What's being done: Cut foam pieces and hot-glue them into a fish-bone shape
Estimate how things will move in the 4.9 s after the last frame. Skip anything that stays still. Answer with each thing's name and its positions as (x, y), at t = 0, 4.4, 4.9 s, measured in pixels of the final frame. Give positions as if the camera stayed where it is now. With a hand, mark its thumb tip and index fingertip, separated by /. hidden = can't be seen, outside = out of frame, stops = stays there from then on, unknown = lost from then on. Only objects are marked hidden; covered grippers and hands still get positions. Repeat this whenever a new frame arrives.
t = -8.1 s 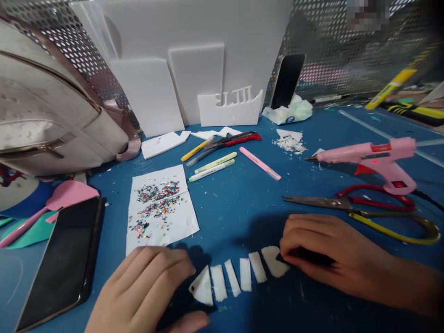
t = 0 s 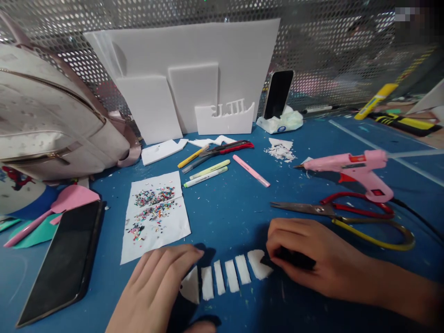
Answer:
pink hot glue gun: (352, 167) (357, 158) hidden
right hand: (274, 255)/(277, 262) (337, 168)/(345, 183) (258, 247)/(252, 259)

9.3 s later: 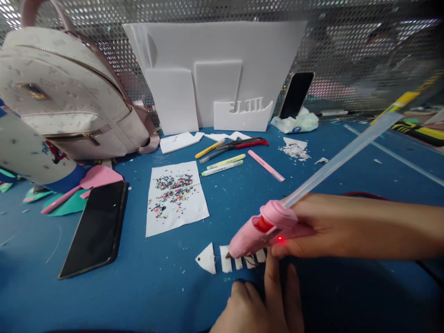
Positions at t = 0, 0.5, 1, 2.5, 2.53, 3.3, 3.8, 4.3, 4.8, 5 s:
pink hot glue gun: (266, 230) (268, 226) (265, 225) (283, 232) (283, 232) (281, 231) (283, 231) (276, 228) (284, 234) (285, 231)
left hand: (275, 285)/(293, 267) (312, 324)/(292, 266) (309, 324)/(293, 266) outside/(293, 265) outside/(293, 265) (313, 331)/(293, 265) stops
right hand: (274, 254)/(247, 253) (273, 247)/(243, 246) (273, 252)/(243, 248) (296, 255)/(265, 252) (295, 255)/(265, 252) (293, 255)/(262, 252) (294, 255)/(263, 252) (284, 250)/(249, 244) (296, 257)/(261, 251) (295, 253)/(264, 250)

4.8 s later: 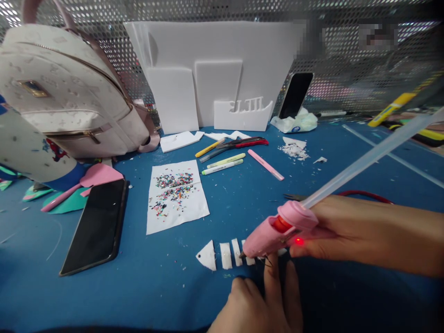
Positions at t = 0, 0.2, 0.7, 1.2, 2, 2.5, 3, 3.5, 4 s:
pink hot glue gun: (284, 231) (284, 228) (281, 226) (289, 222) (288, 228) (287, 224) (288, 224) (297, 223) (299, 226)
left hand: (309, 325)/(292, 262) (309, 327)/(292, 263) (312, 323)/(291, 261) (311, 323)/(291, 262) (314, 323)/(291, 262) (311, 324)/(292, 262) (294, 321)/(288, 264) stops
right hand: (295, 253)/(261, 248) (294, 249)/(263, 246) (289, 249)/(253, 242) (294, 250)/(257, 238) (298, 258)/(256, 242) (294, 252)/(259, 243) (295, 250)/(257, 237) (308, 246)/(268, 235) (307, 245)/(269, 237)

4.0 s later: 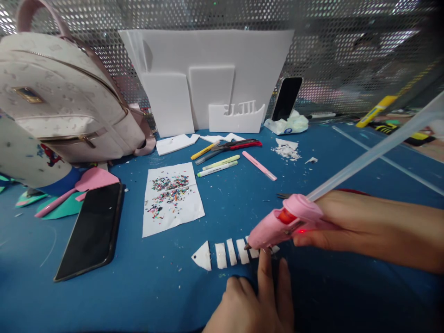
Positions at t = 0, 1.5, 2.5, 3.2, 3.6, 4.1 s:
pink hot glue gun: (288, 223) (290, 225) (285, 224) (299, 222) (304, 224) (293, 220)
left hand: (290, 318)/(278, 262) (290, 321)/(278, 262) (302, 322)/(283, 260) (302, 320)/(283, 260) (299, 320)/(282, 260) (298, 326)/(283, 259)
right hand: (295, 241)/(260, 235) (296, 242)/(262, 236) (294, 243)/(260, 239) (306, 248)/(265, 236) (309, 251)/(268, 238) (297, 239)/(259, 229)

